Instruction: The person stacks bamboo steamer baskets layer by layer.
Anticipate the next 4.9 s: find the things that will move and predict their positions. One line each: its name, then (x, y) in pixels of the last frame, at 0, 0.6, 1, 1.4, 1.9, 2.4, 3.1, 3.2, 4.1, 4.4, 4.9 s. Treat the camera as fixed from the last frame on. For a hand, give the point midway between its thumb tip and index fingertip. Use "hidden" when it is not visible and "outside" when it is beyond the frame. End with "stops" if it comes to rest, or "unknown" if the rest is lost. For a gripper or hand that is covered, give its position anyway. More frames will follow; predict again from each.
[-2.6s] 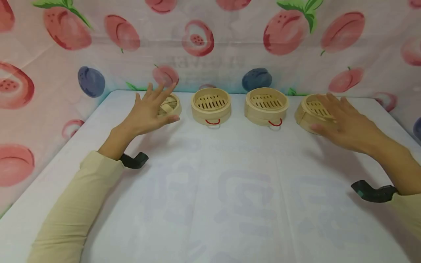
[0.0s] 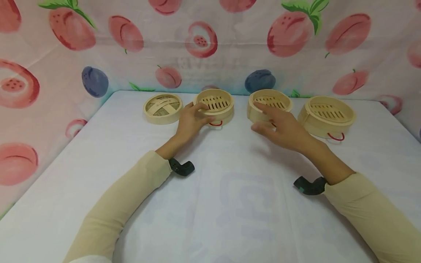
bamboo steamer basket with red handles: (214, 107) (215, 108) (222, 112) (227, 115) (235, 122) (236, 127) (238, 121) (238, 120) stops
left hand: (213, 114) (208, 113) (211, 119) (212, 121) (218, 127) (216, 129) (221, 126) (225, 127) (227, 128) (224, 126) (217, 123)
right hand: (255, 116) (259, 108) (261, 108) (263, 108) (259, 117) (261, 124) (262, 121) (262, 121) (258, 120) (257, 118) (261, 117)

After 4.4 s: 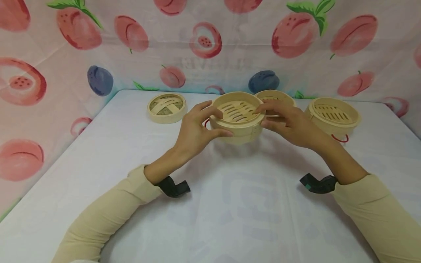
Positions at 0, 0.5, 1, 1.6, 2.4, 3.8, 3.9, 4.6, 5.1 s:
bamboo steamer basket with red handles: (237, 118) (240, 118) (239, 131) (238, 141) stops
bamboo steamer basket with red handles: (275, 102) (275, 102) (275, 102) (275, 102) (275, 102) (275, 102) (275, 102) (270, 110) (272, 111)
left hand: (228, 126) (221, 124) (220, 134) (220, 142) stops
right hand: (261, 119) (264, 118) (262, 138) (260, 147) (258, 148) (277, 117) (280, 112) (281, 117) (284, 117)

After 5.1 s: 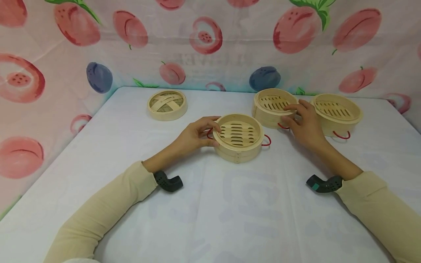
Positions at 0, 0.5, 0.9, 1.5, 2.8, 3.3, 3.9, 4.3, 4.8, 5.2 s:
bamboo steamer basket with red handles: (275, 108) (274, 108) (274, 109) (277, 100) (266, 100) (263, 103) (259, 105) (256, 107) (253, 110) (253, 110)
right hand: (285, 114) (286, 114) (286, 114) (289, 108) (282, 108) (279, 111) (275, 113) (273, 114) stops

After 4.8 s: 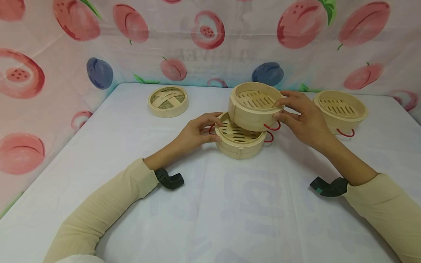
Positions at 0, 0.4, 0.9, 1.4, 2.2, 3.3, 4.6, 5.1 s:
bamboo steamer basket with red handles: (256, 107) (256, 107) (254, 108) (252, 110) (247, 115) (245, 117) stops
left hand: (221, 133) (221, 132) (221, 131) (219, 122) stops
right hand: (275, 113) (275, 113) (274, 114) (273, 115) (270, 120) (268, 122) stops

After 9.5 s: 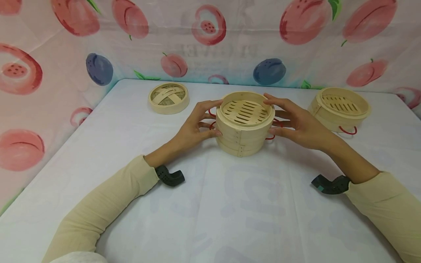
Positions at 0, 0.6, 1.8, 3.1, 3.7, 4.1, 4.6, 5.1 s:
right hand: (268, 117) (271, 115) (272, 116) (272, 114) (286, 108) (322, 101) (351, 99) (351, 107)

